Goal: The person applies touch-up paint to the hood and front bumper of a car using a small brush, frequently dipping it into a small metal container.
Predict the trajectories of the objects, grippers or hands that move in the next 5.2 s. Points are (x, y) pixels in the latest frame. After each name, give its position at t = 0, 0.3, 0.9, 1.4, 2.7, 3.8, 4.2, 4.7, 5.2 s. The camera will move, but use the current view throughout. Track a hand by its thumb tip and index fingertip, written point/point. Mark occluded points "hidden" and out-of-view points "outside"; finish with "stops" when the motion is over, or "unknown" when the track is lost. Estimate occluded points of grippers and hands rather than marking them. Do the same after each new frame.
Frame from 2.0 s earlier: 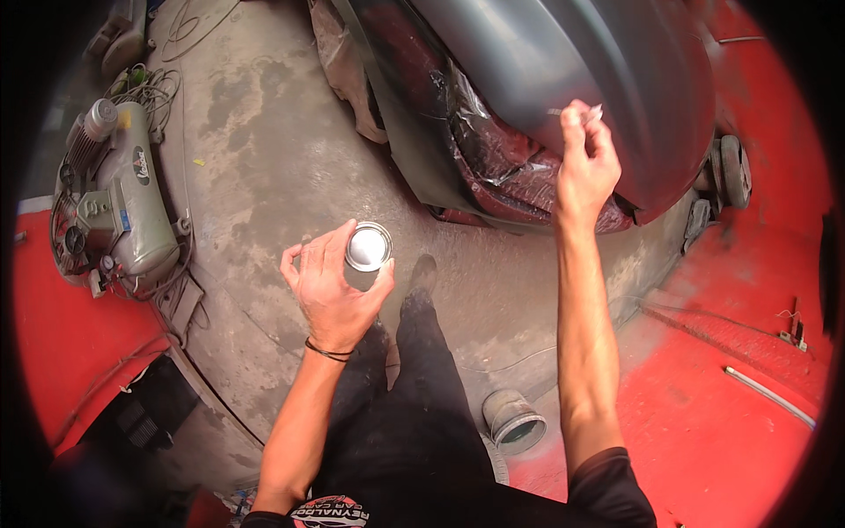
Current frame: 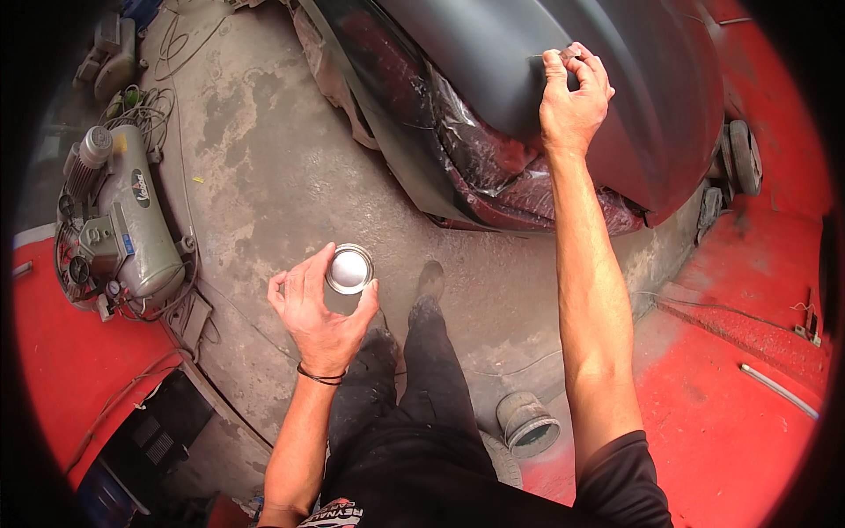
small round metal paint tin: (349, 269) (344, 270) (293, 299) (219, 241) (202, 89) (246, 26) (249, 25) (250, 34) (246, 50)
small thin touch-up brush with white wad: (560, 54) (588, 61) (518, 345) (465, 234) outside outside (270, 6) (261, 9) outside
left hand: (364, 286)/(332, 248) (359, 289)/(325, 249) (313, 312)/(273, 276) (240, 256)/(197, 220) (205, 105)/(201, 69) (249, 42)/(248, 5) (251, 41)/(250, 5) (252, 52)/(252, 14) (246, 70)/(247, 30)
right hand: (542, 54)/(552, 65) (576, 63)/(582, 66) (511, 344)/(512, 350) (454, 240)/(455, 242) outside (252, 8)/(265, 5) (258, 14)/(272, 9) (257, 10)/(269, 6) outside

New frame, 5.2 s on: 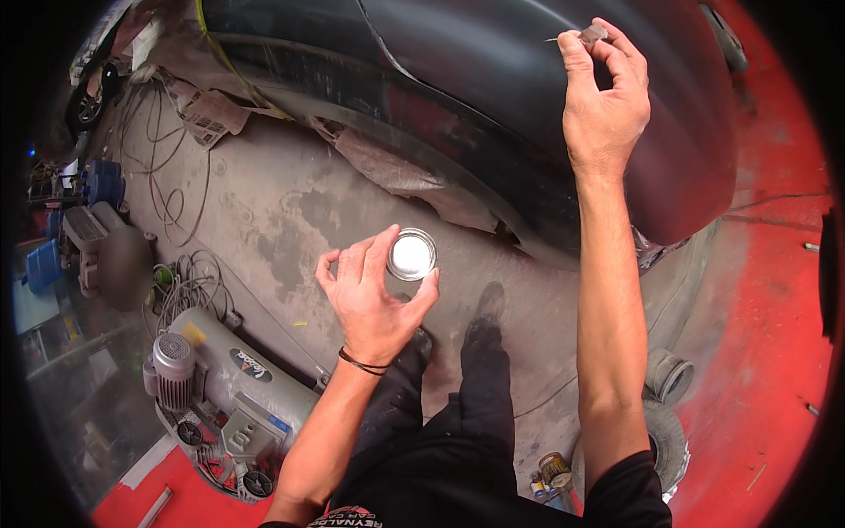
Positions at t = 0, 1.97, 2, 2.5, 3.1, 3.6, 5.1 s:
small round metal paint tin: (411, 255) (403, 262) (401, 265) (449, 336) (530, 360) (566, 336) (693, 307)
small thin touch-up brush with white wad: (576, 37) (599, 80) (599, 110) (581, 414) (646, 395) (680, 312) (718, 286)
left hand: (425, 275)/(395, 230) (418, 281)/(386, 235) (419, 282)/(386, 236) (464, 345)/(437, 310) (549, 363)/(516, 346) (579, 336)/(554, 328) (698, 303)/(688, 305)
right hand: (566, 40)/(577, 45) (592, 88)/(596, 90) (596, 117)/(600, 117) (574, 416)/(571, 422) (640, 397)/(635, 402) (677, 315)/(675, 316) (718, 288)/(716, 287)

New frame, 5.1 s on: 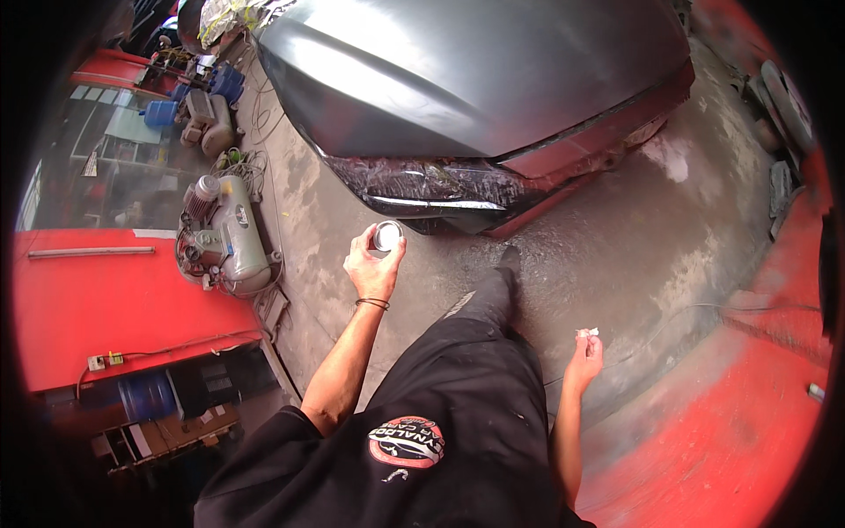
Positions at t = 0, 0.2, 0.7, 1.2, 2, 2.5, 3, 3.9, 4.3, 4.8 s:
small round metal paint tin: (385, 238) (399, 239) (451, 234) (522, 252) (587, 265) (521, 271) (404, 253) (362, 229) (395, 250) (449, 258)
small thin touch-up brush with white wad: (588, 333) (595, 301) (633, 275) (678, 264) (704, 251) (696, 225) (701, 172) (628, 16) outside (535, 55)
left hand: (400, 241)/(373, 227) (414, 242)/(386, 229) (465, 236)/(434, 226) (539, 251)/(505, 244) (602, 262)/(570, 260) (534, 264)/(504, 271) (412, 248)/(388, 264) (368, 218)/(348, 236) (400, 238)/(380, 259) (456, 245)/(433, 268)
right hand: (582, 334)/(583, 332) (591, 303)/(591, 303) (629, 276)/(627, 277) (675, 267)/(674, 266) (700, 256)/(700, 257) (694, 230)/(695, 231) (693, 177)/(694, 177) (621, 22)/(622, 25) outside (550, 54)/(539, 53)

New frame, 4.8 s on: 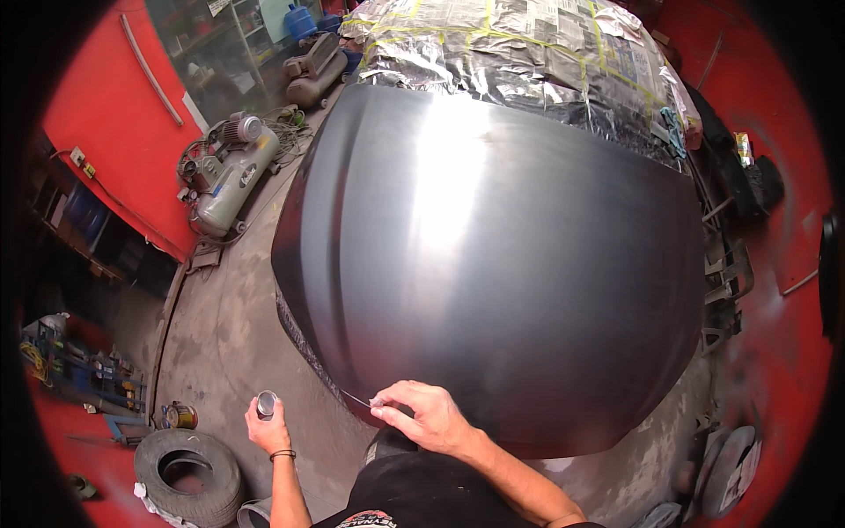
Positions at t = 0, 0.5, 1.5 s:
small round metal paint tin: (265, 404) (308, 439) (325, 483)
small thin touch-up brush with white wad: (367, 403) (397, 426) (346, 459)
left hand: (275, 403)/(253, 399) (323, 441)/(296, 431) (337, 490)/(314, 475)
right hand: (377, 412)/(376, 402) (397, 426)/(396, 422) (349, 460)/(344, 453)

